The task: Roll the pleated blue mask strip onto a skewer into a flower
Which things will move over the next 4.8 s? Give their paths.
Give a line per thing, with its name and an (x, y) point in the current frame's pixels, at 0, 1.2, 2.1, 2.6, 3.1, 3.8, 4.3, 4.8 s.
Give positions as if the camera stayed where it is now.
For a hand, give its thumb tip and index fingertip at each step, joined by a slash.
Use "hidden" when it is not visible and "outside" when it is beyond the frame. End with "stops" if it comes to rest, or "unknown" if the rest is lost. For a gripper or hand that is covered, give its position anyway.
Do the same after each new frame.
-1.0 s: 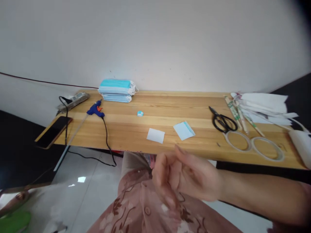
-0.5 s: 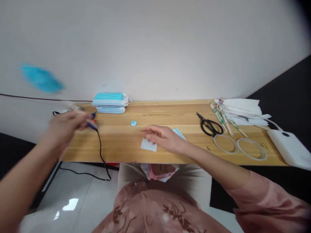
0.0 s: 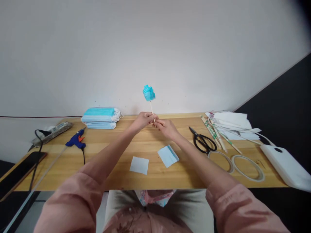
blue mask flower on wooden skewer: (150, 96) (159, 109) (162, 111) (162, 110) (159, 110) (155, 109) (155, 110) (154, 101)
left hand: (159, 115)/(156, 120) (158, 123)/(158, 127) (159, 127)/(158, 130) (159, 127)/(158, 129) unknown
right hand: (154, 123)/(153, 127) (163, 109)/(161, 100) (160, 113)/(159, 103) (161, 113)/(162, 99) (160, 114)/(162, 100) (154, 121)/(152, 119) (154, 121)/(155, 122) (160, 113)/(157, 112)

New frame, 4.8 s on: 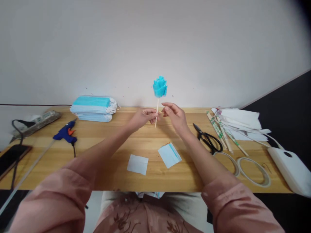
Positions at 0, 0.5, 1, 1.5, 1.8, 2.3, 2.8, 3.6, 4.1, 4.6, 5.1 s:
blue mask flower on wooden skewer: (159, 92) (95, 140) outside outside (21, 133) (129, 123) (140, 125) (141, 126) (142, 126) (141, 125) (139, 123)
blue hot glue gun: (66, 133) (66, 133) (65, 131) (61, 106) (111, 100) (179, 145) (174, 140) (173, 139) (173, 139) (172, 140) (175, 150)
left hand: (163, 114)/(159, 119) (109, 177)/(115, 174) outside unknown
right hand: (165, 108)/(161, 106) (134, 122)/(131, 119) (66, 140)/(67, 129) (56, 110)/(61, 113) (105, 105)/(112, 108) (180, 158)/(166, 156) (173, 149)/(166, 154) (171, 147)/(167, 155) (170, 148)/(173, 159) (169, 149)/(173, 162) (173, 160)/(173, 171)

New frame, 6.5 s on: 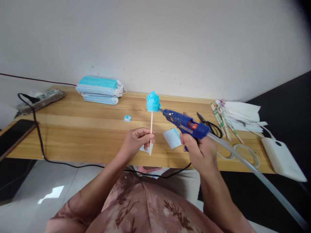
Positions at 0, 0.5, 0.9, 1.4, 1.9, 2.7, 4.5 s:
blue hot glue gun: (186, 124) (182, 129) (188, 125) (186, 125) (186, 124) (178, 127) (96, 116)
left hand: (157, 134)/(154, 136) (155, 132)/(154, 134) (155, 134)/(153, 136) (156, 135)/(155, 137) (156, 136)/(155, 138) (157, 135)/(155, 137) outside
right hand: (181, 132)/(179, 141) (180, 136)/(176, 143) (185, 132)/(177, 136) (183, 133)/(180, 139) (182, 131)/(178, 138) (177, 133)/(172, 139) (98, 121)/(99, 110)

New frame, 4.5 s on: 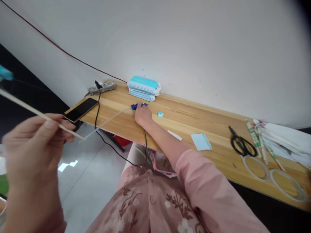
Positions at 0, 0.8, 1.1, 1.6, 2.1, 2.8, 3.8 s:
blue mask flower on wooden skewer: (5, 76) (183, 109) (194, 114) (197, 115) (198, 116) (194, 113) (195, 105)
left hand: (60, 119)/(59, 117) (182, 137)/(180, 139) (193, 140)/(188, 143) (196, 139)/(191, 142) (196, 140)/(190, 144) (192, 137)/(187, 139) (188, 128)/(185, 133)
right hand: (139, 110)/(140, 102) (200, 112)/(196, 112) (207, 116)/(202, 114) (204, 116)/(206, 102) (202, 116)/(208, 100) (203, 115)/(225, 94) (187, 120)/(185, 122)

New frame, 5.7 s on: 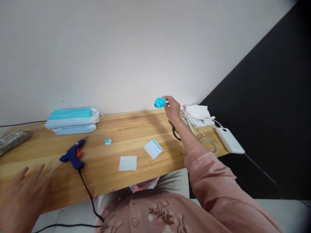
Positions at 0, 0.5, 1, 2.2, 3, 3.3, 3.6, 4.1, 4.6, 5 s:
blue mask flower on wooden skewer: (160, 103) (155, 103) (148, 98) (125, 106) (141, 100) (148, 94) (148, 96) (137, 119) (139, 120) (124, 114)
right hand: (164, 101)/(161, 100) (158, 103)/(156, 102) (147, 110)/(145, 109) (137, 122)/(136, 122) (144, 115)/(146, 117) (149, 112)/(149, 114) (146, 115)/(144, 117) (137, 122)/(137, 125) (137, 122)/(137, 126) (135, 125)/(140, 126)

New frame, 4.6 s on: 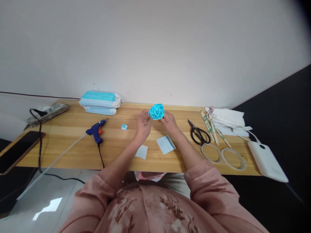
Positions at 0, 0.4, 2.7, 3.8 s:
blue mask flower on wooden skewer: (157, 113) (143, 104) (169, 89) (163, 90)
left hand: (156, 115)/(157, 116) (151, 113)/(154, 113) outside/(132, 229) (70, 139)/(71, 138)
right hand: (154, 115)/(154, 118) (152, 116)/(156, 119) (160, 110)/(157, 112) (162, 110)/(163, 112)

